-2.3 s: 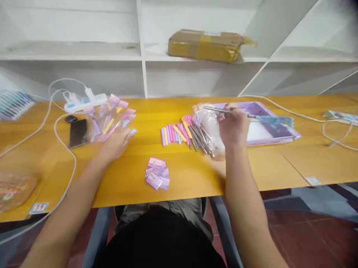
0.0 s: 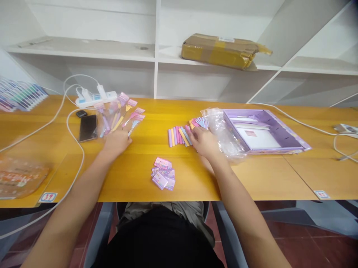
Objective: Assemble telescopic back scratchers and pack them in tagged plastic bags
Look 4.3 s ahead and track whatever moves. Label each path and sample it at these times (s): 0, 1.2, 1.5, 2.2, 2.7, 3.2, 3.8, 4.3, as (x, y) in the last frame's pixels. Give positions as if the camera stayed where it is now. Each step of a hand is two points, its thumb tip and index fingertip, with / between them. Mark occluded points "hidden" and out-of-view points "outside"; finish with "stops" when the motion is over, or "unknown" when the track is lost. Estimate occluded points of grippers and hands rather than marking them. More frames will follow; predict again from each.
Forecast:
blue claw back scratcher: (130, 132) (146, 154) (145, 155) (158, 147) (156, 147) (154, 144) (158, 141) (169, 150)
clear plastic bag: (129, 134) (140, 155) (140, 155) (160, 145) (189, 123) (247, 118) (224, 132) (224, 132)
pink paper tag: (138, 117) (168, 144) (169, 144) (163, 163) stops
left hand: (130, 138)/(131, 128) (161, 157)/(165, 145) (158, 155)/(163, 144) (156, 156)/(156, 148) (159, 154)/(156, 149) (152, 147)/(155, 149) (154, 146)/(159, 141) (156, 154)/(154, 156)
right hand: (188, 131)/(192, 137) (175, 140)/(175, 138) (175, 140)/(175, 141) (186, 132)/(183, 135) (195, 126)/(193, 131) (244, 116)/(243, 120) (203, 123)/(205, 119) (160, 149)/(171, 158)

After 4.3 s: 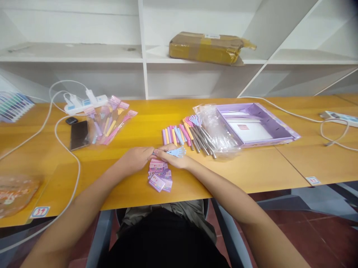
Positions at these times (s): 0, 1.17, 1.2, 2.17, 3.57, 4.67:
blue claw back scratcher: (162, 153) (202, 131) stops
blue handle grip: (151, 154) (136, 140) (136, 140) (181, 133) stops
pink claw back scratcher: (119, 128) (119, 128) (119, 128) hidden (137, 160) (150, 155)
clear plastic bag: (118, 130) (118, 130) (118, 130) hidden (129, 165) (157, 149)
pink paper tag: (132, 113) (132, 113) (132, 113) hidden (156, 150) (172, 173)
left hand: (152, 156)/(149, 159) (139, 140)/(137, 145) (140, 140)/(138, 145) unknown
right hand: (153, 152)/(166, 159) (201, 127)/(201, 125) (201, 127)/(201, 125) (181, 134)/(185, 135) (160, 147)/(161, 138) (168, 137)/(167, 142)

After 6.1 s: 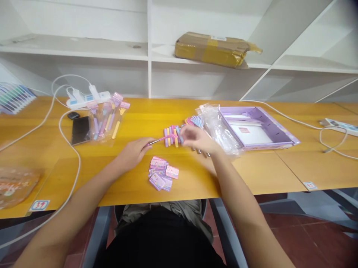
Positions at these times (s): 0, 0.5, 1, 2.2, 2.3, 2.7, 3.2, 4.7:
pink claw back scratcher: (153, 142) (162, 151) (165, 156) (199, 134) stops
pink handle grip: hidden hidden (154, 154) (150, 139) (154, 141) (180, 134) (183, 132) hidden
yellow claw back scratcher: (120, 118) (120, 118) (120, 118) (120, 118) (120, 118) (120, 118) hidden (142, 159)
clear plastic bag: (118, 124) (118, 124) (118, 124) (118, 124) (118, 124) (118, 124) hidden (136, 165)
pink paper tag: (125, 106) (125, 106) (125, 106) (125, 106) (125, 106) (125, 106) hidden (160, 149)
left hand: (150, 147)/(156, 142) (156, 156)/(155, 159) (160, 157)/(151, 160) (148, 137)/(146, 138) (152, 141)/(150, 140) (139, 136)/(140, 129) unknown
right hand: (178, 140)/(181, 137) (156, 150)/(158, 160) (156, 157)/(172, 160) (180, 133)/(181, 133) (167, 144)/(167, 141) (180, 133)/(183, 135) (182, 134)/(188, 136) (166, 145)/(166, 145)

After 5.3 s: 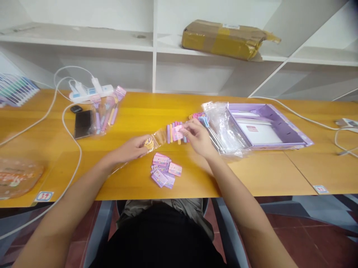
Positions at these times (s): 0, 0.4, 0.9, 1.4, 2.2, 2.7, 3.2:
yellow claw back scratcher: (140, 150) (145, 152) (157, 145) (152, 143) (165, 149) (171, 155) (265, 122)
clear plastic bag: (138, 151) (142, 155) (207, 112) (234, 98) (224, 123) stops
pink paper tag: (177, 133) (167, 162) stops
left hand: (149, 151)/(155, 147) (157, 155)/(158, 144) (156, 154)/(156, 155) (151, 147)/(156, 146) (161, 154)/(159, 156) (154, 152)/(148, 157) unknown
right hand: (178, 132)/(178, 136) (165, 149)/(164, 148) (195, 121)/(187, 123) (241, 110)/(239, 114) (164, 150)/(176, 154) (158, 150)/(166, 161) (258, 108)/(251, 121)

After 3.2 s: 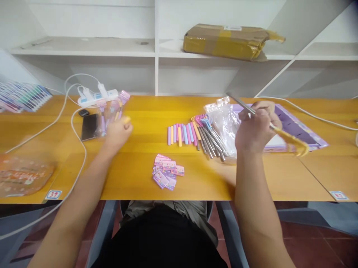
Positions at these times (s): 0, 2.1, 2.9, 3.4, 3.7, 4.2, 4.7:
yellow claw back scratcher: (267, 124) (202, 133) stops
purple claw back scratcher: hidden (144, 149) (146, 154) (143, 154) (141, 154) (148, 155) (130, 171)
purple handle grip: hidden (152, 165) (158, 176) (155, 176) (154, 177) (157, 180) (116, 195)
clear plastic bag: hidden (144, 161) (146, 159) (142, 160) (140, 160) (142, 162) (120, 179)
pink paper tag: hidden (132, 130) (132, 129) (129, 129) (127, 129) (132, 126) (149, 139)
purple paper tag: hidden hidden (187, 210) (184, 216) (180, 181) hidden hidden
pile of pink and purple tags: (166, 173) (166, 173) (166, 173) (166, 173) (165, 172) (160, 165) (166, 162)
right hand: (259, 109)/(253, 123) (187, 132)/(188, 136) (224, 221)/(229, 225) (186, 219)/(186, 221) (181, 194)/(176, 177) (163, 174)/(161, 154) (156, 146)/(158, 130)

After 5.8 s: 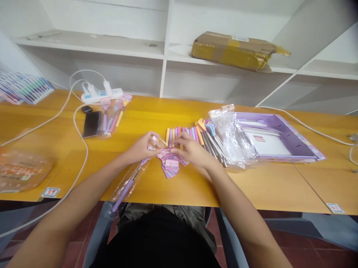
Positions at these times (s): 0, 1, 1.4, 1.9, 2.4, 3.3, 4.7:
purple claw back scratcher: (136, 171) (169, 154) (167, 147) (168, 146) (175, 152) (182, 157) (235, 119)
purple handle grip: (122, 197) hidden hidden hidden hidden hidden (149, 134)
clear plastic bag: (131, 179) (188, 133) (237, 105) (228, 126) (234, 130) (234, 130) hidden
left hand: (163, 152)/(160, 139) (166, 163)/(173, 160) (167, 156)/(168, 159) (164, 151)/(160, 160) (164, 154)/(163, 157) (162, 150)/(158, 155) (153, 135)/(147, 140)
right hand: (170, 149)/(169, 145) (202, 124)/(197, 124) (214, 116)/(207, 122) (231, 129)/(236, 128) (169, 152)/(176, 156) (173, 152)/(182, 165) (230, 118)/(234, 121)

